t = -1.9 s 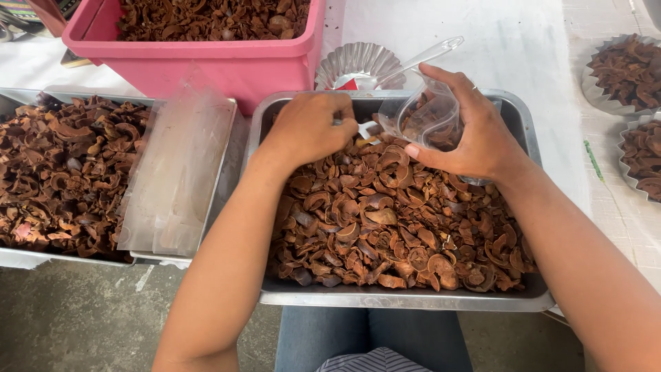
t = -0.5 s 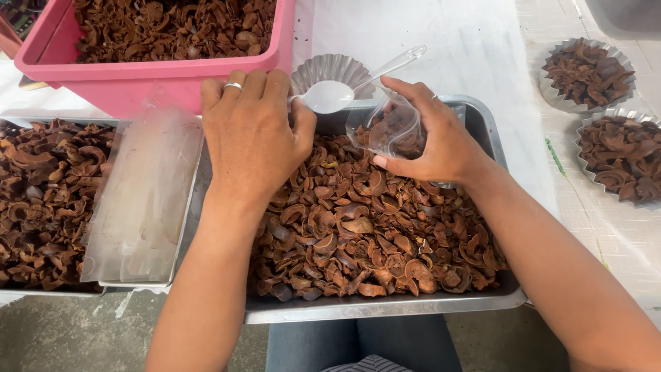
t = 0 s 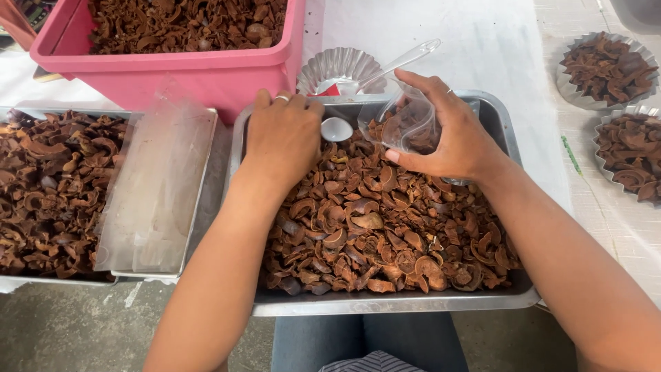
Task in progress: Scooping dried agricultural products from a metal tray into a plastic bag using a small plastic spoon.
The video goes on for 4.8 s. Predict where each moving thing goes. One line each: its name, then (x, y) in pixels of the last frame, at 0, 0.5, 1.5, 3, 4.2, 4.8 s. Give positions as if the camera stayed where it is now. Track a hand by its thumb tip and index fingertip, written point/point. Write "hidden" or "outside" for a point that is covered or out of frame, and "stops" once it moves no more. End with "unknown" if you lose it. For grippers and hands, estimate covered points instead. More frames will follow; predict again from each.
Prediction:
small white plastic spoon: (328, 128) (340, 127) (337, 137) (385, 117) (355, 122) (325, 103)
clear zip bag of dried peels: (406, 124) (410, 122) (408, 122) (415, 128) (415, 130) (422, 114)
left hand: (310, 131)/(313, 113) (324, 124)/(325, 119) (328, 132)/(328, 139) (362, 117)/(361, 121) (347, 130)/(333, 112) (308, 103)/(301, 98)
right hand: (392, 158)/(399, 77) (393, 155)/(401, 74) (392, 154)/(400, 74) (385, 168)/(394, 79) (390, 163)/(398, 81) (400, 150)/(414, 69)

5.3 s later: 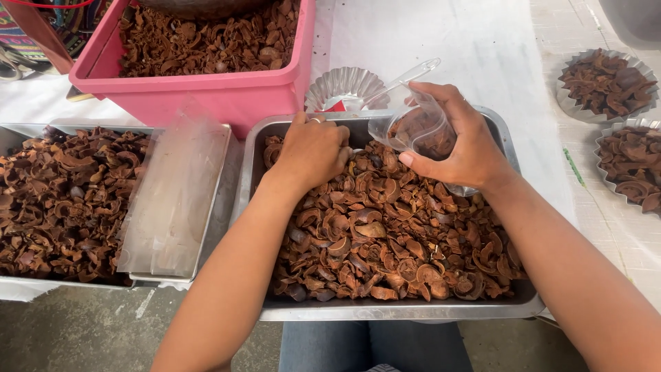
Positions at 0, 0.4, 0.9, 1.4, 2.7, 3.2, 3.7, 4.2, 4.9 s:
small white plastic spoon: (352, 151) (339, 148) (307, 127) (372, 112) (374, 131) (335, 129) (295, 159) stops
clear zip bag of dried peels: (420, 129) (420, 129) (414, 140) (411, 140) (410, 144) (451, 118) (448, 100) (417, 123) (439, 125)
left hand: (347, 152)/(344, 148) (350, 151)/(347, 153) (311, 130)/(304, 132) (354, 118)/(352, 121) (367, 131)/(353, 129) (328, 127)/(316, 119) (422, 201)/(416, 94) (397, 144)/(410, 108) (388, 146)/(399, 111)
right hand: (402, 161)/(413, 88) (402, 162)/(412, 89) (395, 171)/(401, 98) (393, 177)/(398, 98) (393, 178)/(392, 103) (432, 140)/(450, 63) (420, 112)/(483, 15) (475, 85)/(456, 70) (523, 109)/(501, 116)

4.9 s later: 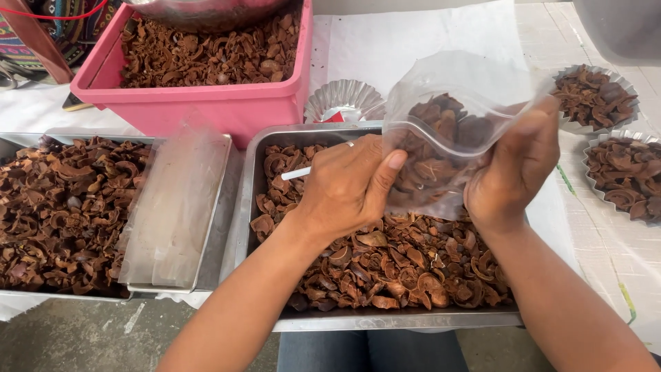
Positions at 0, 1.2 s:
clear zip bag of dried peels: (444, 139) (427, 145)
left hand: (397, 160)/(406, 127) (423, 184)/(416, 135)
right hand: (524, 126)/(502, 132) (432, 153)/(421, 115)

